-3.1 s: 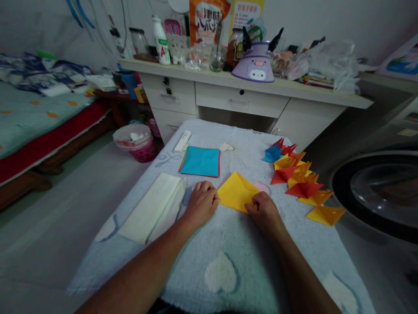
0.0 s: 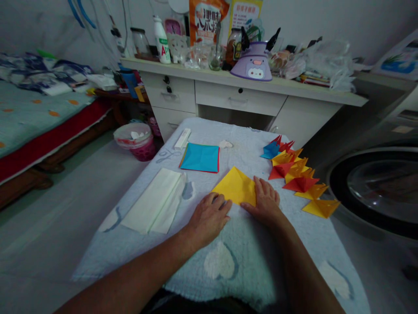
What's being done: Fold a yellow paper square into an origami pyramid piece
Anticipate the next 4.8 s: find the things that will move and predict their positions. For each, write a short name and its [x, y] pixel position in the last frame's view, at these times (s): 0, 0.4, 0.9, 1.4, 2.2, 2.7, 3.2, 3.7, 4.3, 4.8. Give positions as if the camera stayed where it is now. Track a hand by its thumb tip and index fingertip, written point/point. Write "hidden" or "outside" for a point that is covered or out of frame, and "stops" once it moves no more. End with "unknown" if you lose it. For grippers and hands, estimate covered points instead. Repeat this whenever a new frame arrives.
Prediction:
left hand: [229, 218]/[233, 203] [228, 217]/[232, 202] [228, 217]/[233, 203] [234, 218]/[234, 209] [239, 226]/[241, 205] [236, 203]/[246, 188] [243, 200]/[245, 199] [241, 202]/[245, 203] [214, 207]/[220, 203] [215, 206]/[216, 209]
right hand: [243, 201]/[254, 178] [253, 206]/[260, 179] [255, 196]/[253, 191] [251, 195]/[251, 189] [250, 194]/[250, 194] [251, 193]/[249, 194] [247, 196]/[246, 198] [262, 202]/[252, 187] [244, 202]/[241, 202] [248, 205]/[242, 200]

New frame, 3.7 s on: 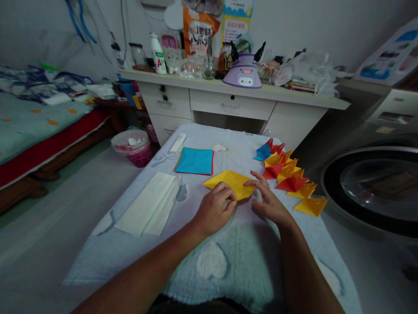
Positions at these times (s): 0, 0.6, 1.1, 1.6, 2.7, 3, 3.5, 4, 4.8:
left hand: [232, 202]/[236, 203] [207, 208]/[213, 204] [209, 208]/[210, 211] [208, 205]/[209, 208] [229, 233]/[233, 210] [229, 232]/[234, 210] [229, 232]/[233, 210] [224, 221]/[223, 213] [211, 224]/[209, 213]
right hand: [254, 203]/[244, 187] [237, 203]/[234, 203] [242, 206]/[236, 202] [237, 197]/[240, 199] [238, 192]/[241, 197] [238, 192]/[242, 197] [235, 196]/[232, 197] [228, 199]/[230, 196] [217, 201]/[230, 197]

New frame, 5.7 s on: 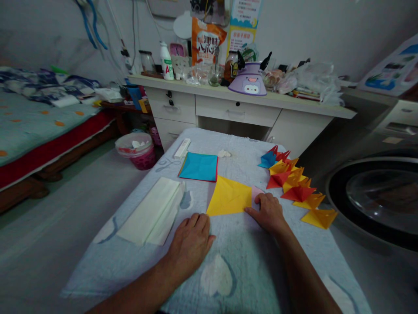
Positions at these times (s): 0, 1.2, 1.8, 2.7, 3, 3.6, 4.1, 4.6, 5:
yellow origami paper sheet: [229, 196] [231, 195] [238, 202] [232, 194] [235, 188] [234, 192] stops
left hand: [211, 235]/[209, 227] [226, 215]/[233, 205] [220, 214]/[228, 214] [214, 210]/[226, 195] [212, 215]/[229, 197] [220, 206]/[223, 207] [219, 212]/[220, 213] [218, 210]/[216, 213] [222, 214]/[231, 210]
right hand: [248, 207]/[256, 204] [255, 212]/[247, 206] [256, 203]/[251, 199] [252, 211]/[246, 208] [252, 208]/[247, 205] [248, 211]/[243, 205] [244, 209]/[243, 207] [245, 204]/[250, 208] [245, 204]/[250, 207]

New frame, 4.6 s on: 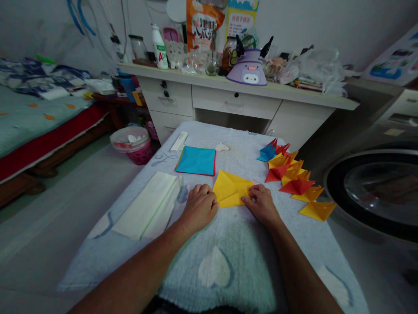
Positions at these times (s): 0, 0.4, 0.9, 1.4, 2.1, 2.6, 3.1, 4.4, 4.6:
left hand: [216, 204]/[214, 206] [220, 207]/[229, 203] [232, 222]/[238, 212] [232, 220]/[237, 212] [231, 219]/[233, 214] [228, 223]/[225, 213] [220, 226]/[214, 220] [212, 220]/[211, 219] [212, 220]/[211, 219]
right hand: [243, 197]/[248, 201] [243, 198]/[248, 200] [244, 195]/[248, 200] [245, 194]/[248, 199] [237, 200]/[235, 199] [227, 201]/[237, 197] [235, 201]/[246, 194] [257, 194]/[253, 190] [252, 195]/[247, 191]

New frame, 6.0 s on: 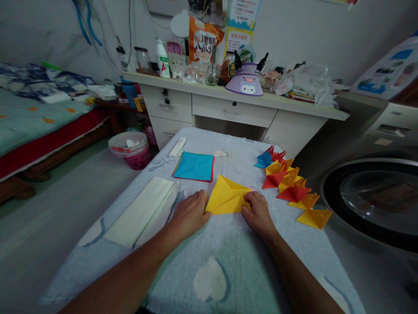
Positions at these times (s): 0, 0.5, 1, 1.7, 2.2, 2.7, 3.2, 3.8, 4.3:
yellow origami paper sheet: [227, 195] [226, 196] [230, 195] [232, 190] [234, 190] [236, 187] [234, 192] [235, 193] [236, 195]
left hand: [206, 212]/[206, 206] [207, 213]/[204, 213] [204, 213]/[204, 214] [209, 197]/[212, 188] [208, 189]/[210, 184] [218, 199]/[213, 179] [223, 202]/[216, 181] [223, 212]/[218, 182] [222, 216]/[217, 182]
right hand: [244, 206]/[243, 201] [245, 207]/[242, 201] [248, 208]/[243, 202] [242, 208]/[242, 203] [241, 216]/[238, 212] [238, 217]/[233, 212] [233, 215]/[227, 215] [229, 215]/[225, 216] [227, 216]/[225, 216]

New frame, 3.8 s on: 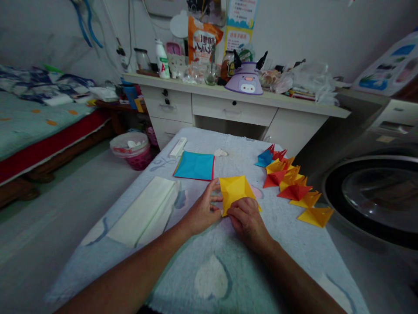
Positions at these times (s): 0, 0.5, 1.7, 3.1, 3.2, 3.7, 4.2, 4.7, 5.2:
left hand: [224, 211]/[219, 180] [223, 214]/[218, 181] [208, 204]/[217, 181] [213, 208]/[213, 212] [213, 207]/[212, 212] [212, 207]/[211, 208] [235, 232]/[239, 216] stops
right hand: [230, 214]/[226, 214] [228, 215]/[226, 214] [251, 216]/[242, 210] [243, 206]/[249, 210] [243, 206]/[250, 209] [245, 204]/[249, 208] [245, 204]/[249, 204] [246, 204]/[248, 196] [238, 208]/[235, 204]

